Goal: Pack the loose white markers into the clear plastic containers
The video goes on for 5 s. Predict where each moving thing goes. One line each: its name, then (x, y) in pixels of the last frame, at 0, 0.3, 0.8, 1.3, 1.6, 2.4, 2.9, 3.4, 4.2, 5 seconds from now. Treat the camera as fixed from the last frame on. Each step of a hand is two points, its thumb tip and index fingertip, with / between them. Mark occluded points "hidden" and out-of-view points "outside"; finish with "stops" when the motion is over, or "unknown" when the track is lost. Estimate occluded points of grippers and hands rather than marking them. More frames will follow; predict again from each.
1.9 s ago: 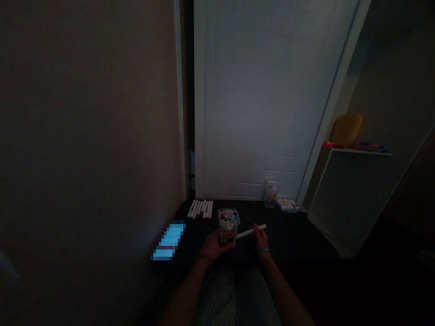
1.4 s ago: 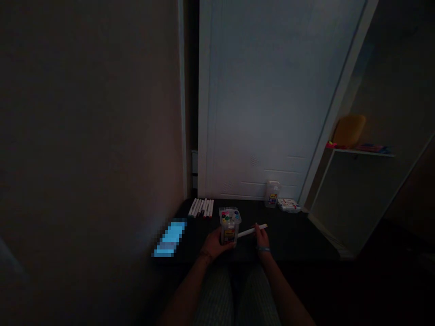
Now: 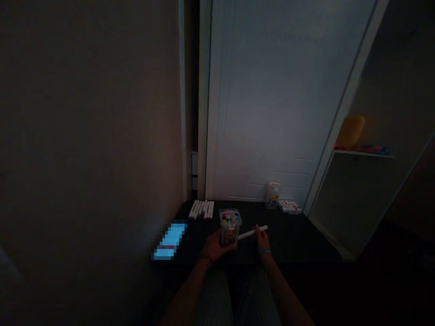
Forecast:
white marker with yellow end: (253, 233) (253, 232) (253, 232) (255, 231) (257, 231) (260, 230) (260, 231) (260, 230) (246, 205) hidden
right hand: (257, 226)/(254, 230) (257, 226)/(253, 230) (257, 226)/(254, 230) (260, 223)/(256, 230) (261, 224)/(257, 229) (265, 224)/(260, 229) (266, 223)/(260, 229) (266, 223)/(261, 228) (242, 205)/(242, 201) (250, 204)/(247, 206)

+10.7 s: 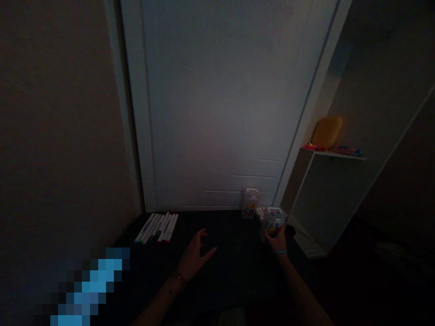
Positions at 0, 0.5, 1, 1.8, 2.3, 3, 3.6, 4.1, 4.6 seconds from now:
clear plastic container full of markers: (273, 224) (272, 224) (265, 217) (252, 202) (254, 204) (252, 210) stops
mostly empty clear plastic container: (249, 204) (250, 201) (225, 212) (195, 255) (198, 257) (193, 266) (197, 261) stops
left hand: (213, 249)/(207, 232) (257, 203)/(243, 192) (229, 215)/(221, 208) (197, 264)/(193, 262) (198, 271)/(196, 264) (195, 280)/(193, 260) stops
right hand: (266, 230)/(277, 223) (264, 231)/(277, 226) (257, 222)/(268, 217) (247, 205)/(257, 200) (249, 206)/(263, 201) (197, 284)/(189, 258) (199, 256)/(212, 237) stops

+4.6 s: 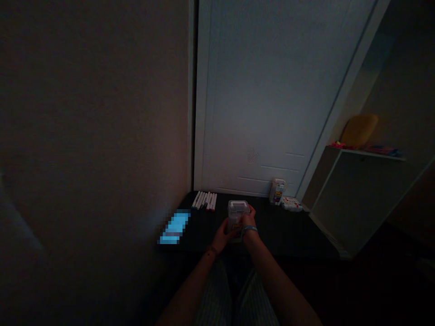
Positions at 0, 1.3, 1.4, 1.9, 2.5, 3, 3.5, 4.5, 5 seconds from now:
white marker with red end: (215, 202) (215, 202) (215, 202) (215, 202) (215, 202) (215, 202) (216, 203) (220, 214) (213, 190)
left hand: (238, 231)/(234, 219) (239, 231)/(236, 219) (239, 231)/(237, 220) (237, 230)/(233, 217) (219, 215)/(219, 209) (221, 218)/(219, 209) (220, 220)/(220, 213) (216, 216)/(218, 216) (203, 187)/(204, 189)
right hand: (241, 215)/(246, 205) (250, 196)/(243, 203) (248, 202)/(241, 210) (241, 228)/(241, 221) (235, 235)/(238, 223) stops

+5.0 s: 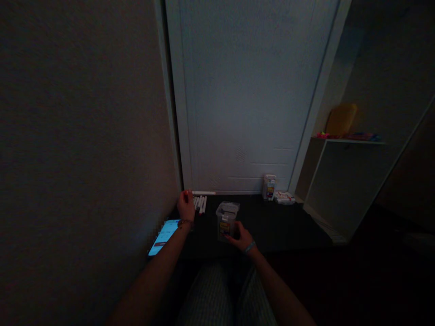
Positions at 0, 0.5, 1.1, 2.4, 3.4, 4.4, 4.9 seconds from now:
white marker with red end: (203, 193) (215, 199) (222, 207) (222, 209) hidden hidden hidden
white marker with pink end: (205, 205) (205, 205) (205, 205) (205, 205) (205, 203) (214, 211) (215, 214)
left hand: (190, 191)/(192, 194) (206, 189)/(208, 191) (223, 204)/(222, 206) (222, 206)/(222, 205) (208, 214)/(210, 209) (214, 224)/(215, 220) (214, 223)/(213, 219)

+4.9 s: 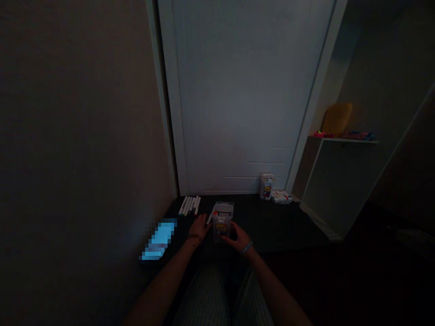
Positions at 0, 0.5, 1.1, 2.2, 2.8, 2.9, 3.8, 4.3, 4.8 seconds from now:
white marker with pink end: (211, 215) (208, 215) (213, 191) (219, 206) hidden hidden hidden hidden hidden
left hand: (210, 224)/(209, 220) (200, 216)/(204, 218) (194, 190)/(199, 191) (219, 203)/(221, 202) (214, 217)/(213, 207) (223, 229)/(216, 215) (228, 240)/(222, 224) (228, 240)/(222, 224) (217, 244)/(215, 224)

